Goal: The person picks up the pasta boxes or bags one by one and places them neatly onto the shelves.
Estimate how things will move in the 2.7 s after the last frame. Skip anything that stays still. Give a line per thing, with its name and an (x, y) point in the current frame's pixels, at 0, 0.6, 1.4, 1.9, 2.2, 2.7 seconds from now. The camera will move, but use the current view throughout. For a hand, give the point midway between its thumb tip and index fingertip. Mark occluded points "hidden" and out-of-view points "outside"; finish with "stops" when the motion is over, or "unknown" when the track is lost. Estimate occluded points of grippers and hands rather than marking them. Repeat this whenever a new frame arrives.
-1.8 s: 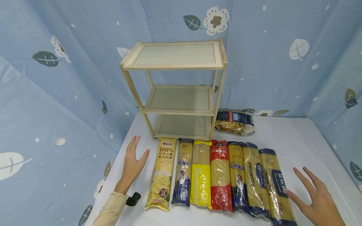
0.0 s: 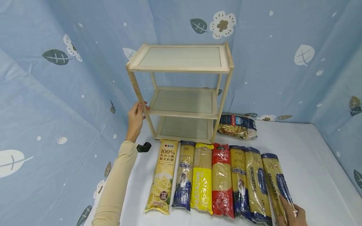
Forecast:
spaghetti bag with dark blue ends: (279, 188) (282, 178) (289, 132) (283, 106) (281, 89) hidden
right hand: (285, 206) (293, 194) (305, 144) (302, 116) (301, 97) unknown

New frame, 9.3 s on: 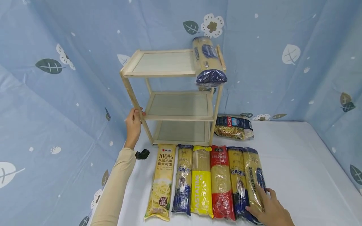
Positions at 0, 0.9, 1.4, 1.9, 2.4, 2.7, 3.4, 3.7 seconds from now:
spaghetti bag with dark blue ends: (256, 184) (255, 182) (264, 165) (267, 142) (271, 119) (273, 102) (244, 55) hidden
right hand: (252, 198) (257, 194) (269, 175) (276, 152) (282, 129) (285, 111) (256, 63) unknown

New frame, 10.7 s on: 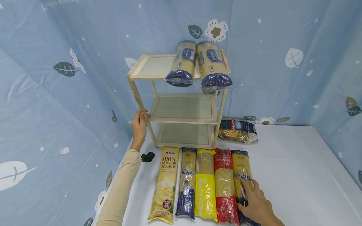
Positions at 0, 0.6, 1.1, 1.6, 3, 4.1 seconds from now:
blue and gold Ankara pasta bag: (244, 186) (244, 186) (245, 185) (253, 172) (265, 85) hidden
right hand: (239, 194) (238, 193) (243, 190) (252, 173) (269, 86) unknown

